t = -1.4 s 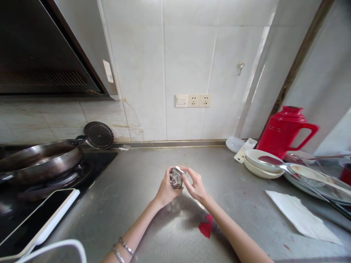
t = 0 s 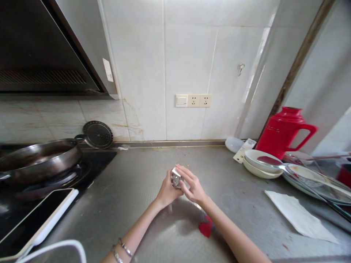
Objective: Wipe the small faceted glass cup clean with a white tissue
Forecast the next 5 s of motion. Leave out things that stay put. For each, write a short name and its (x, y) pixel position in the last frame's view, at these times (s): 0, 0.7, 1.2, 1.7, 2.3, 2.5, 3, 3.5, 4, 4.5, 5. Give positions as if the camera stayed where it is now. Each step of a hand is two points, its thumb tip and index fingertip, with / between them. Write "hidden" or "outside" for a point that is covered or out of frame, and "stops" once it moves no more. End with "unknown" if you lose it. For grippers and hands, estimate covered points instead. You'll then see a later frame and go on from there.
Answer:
small folded white tissue: (176, 172) (173, 174) (174, 175) (174, 176) (176, 173) (178, 169) (176, 167) (180, 166) (177, 167) (178, 169) (178, 172)
right hand: (180, 182)/(175, 170) (178, 187)/(172, 173) (178, 187)/(170, 177) (178, 187)/(171, 179) (181, 181)/(174, 174) (182, 174)/(176, 170) (176, 180)/(175, 166) (180, 170)/(176, 166) (179, 177)/(175, 166) (182, 176)/(176, 168) (182, 179)/(175, 173)

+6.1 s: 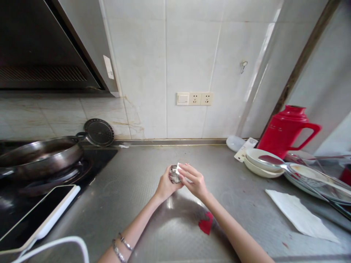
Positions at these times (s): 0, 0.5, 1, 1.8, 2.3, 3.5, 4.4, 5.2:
right hand: (181, 176)/(176, 170) (181, 174)/(176, 170) (180, 174)/(175, 171) (180, 172)/(177, 168) (181, 169)/(177, 164) (179, 172)/(176, 166) (181, 177)/(173, 170) (181, 180)/(174, 176)

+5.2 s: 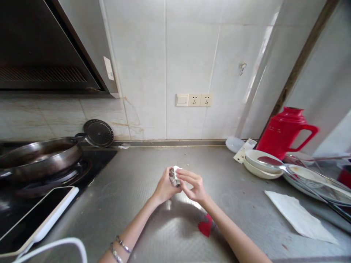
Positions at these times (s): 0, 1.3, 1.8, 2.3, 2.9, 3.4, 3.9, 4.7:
small folded white tissue: (176, 173) (177, 168) (174, 168) (167, 174) (177, 180) (179, 175) (177, 183) (174, 185)
left hand: (183, 186)/(176, 170) (185, 186)/(177, 168) (166, 167)/(178, 171) (166, 171)/(172, 173) (167, 171)/(177, 178) (173, 175)/(183, 175) (170, 173)/(181, 180) (171, 174)/(180, 179)
right hand: (181, 181)/(174, 177) (183, 172)/(175, 169) (172, 180)/(173, 166) (162, 199)/(162, 175) (172, 206)/(172, 183) (170, 199)/(174, 175) (170, 215)/(173, 187) (166, 219)/(170, 190)

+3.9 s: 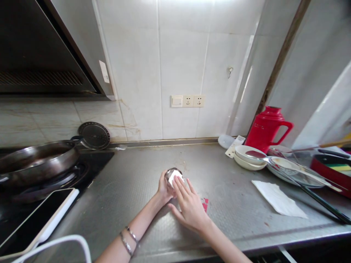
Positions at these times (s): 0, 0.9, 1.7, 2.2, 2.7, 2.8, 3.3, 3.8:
small folded white tissue: (175, 178) (172, 179) (169, 174) (178, 171) (171, 180) (173, 181) (183, 165) (187, 158)
left hand: (168, 170)/(178, 175) (169, 170)/(177, 174) (167, 172)/(176, 169) (170, 170)/(181, 174) (166, 168)/(175, 175) (167, 169)/(175, 174) (171, 167)/(174, 165) (179, 180)/(169, 163)
right hand: (170, 205)/(171, 181) (167, 209)/(169, 183) (164, 201)/(166, 176) (173, 193)/(177, 173) (173, 195)/(169, 184) (176, 193)/(171, 186) (185, 163)/(183, 164) (189, 160)/(186, 157)

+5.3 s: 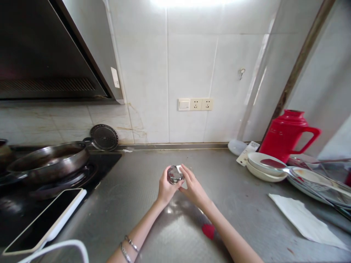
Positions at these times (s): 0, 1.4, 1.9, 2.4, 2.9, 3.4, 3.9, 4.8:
small faceted glass cup: (175, 175) (173, 174) (173, 174) (175, 174) (182, 184) (179, 177) (184, 181) (186, 177)
small folded white tissue: (179, 169) (179, 171) (178, 174) (173, 177) (180, 171) (190, 171) (191, 173) hidden
left hand: (183, 180)/(172, 167) (181, 181)/(172, 167) (180, 180)/(171, 166) (180, 182)/(172, 168) (190, 193)/(184, 175) (186, 186)/(177, 169) (191, 192)/(184, 174) (187, 187)/(180, 171)
right hand: (182, 185)/(179, 168) (190, 183)/(178, 172) (184, 184)/(175, 176) (179, 188)/(170, 182) (187, 179)/(179, 174) (194, 171)/(190, 169) (194, 167)/(184, 171) (192, 165)/(184, 170)

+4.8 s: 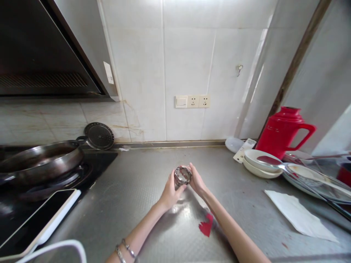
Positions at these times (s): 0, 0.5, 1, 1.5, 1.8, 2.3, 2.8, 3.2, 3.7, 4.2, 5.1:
small faceted glass cup: (183, 175) (177, 176) (170, 174) (178, 178) (178, 179) (170, 173) (180, 172) (177, 176) (168, 172) (180, 173) (171, 172)
left hand: (184, 186)/(177, 169) (183, 185)/(173, 170) (177, 180)/(165, 168) (183, 188)/(174, 169) (183, 189)/(176, 170) (177, 179)/(165, 167) (181, 183)/(174, 167) (183, 186)/(172, 168) (177, 178)/(163, 165) (181, 183)/(172, 165) (179, 182)/(165, 164)
right hand: (189, 163)/(181, 168) (182, 160)/(173, 168) (178, 167)/(171, 168) (184, 163)/(176, 167) (181, 165)/(174, 168) (178, 169)/(172, 166) (185, 163)/(179, 166) (184, 164)/(175, 166) (176, 173)/(174, 165) (186, 163)/(179, 166) (178, 170)/(174, 166)

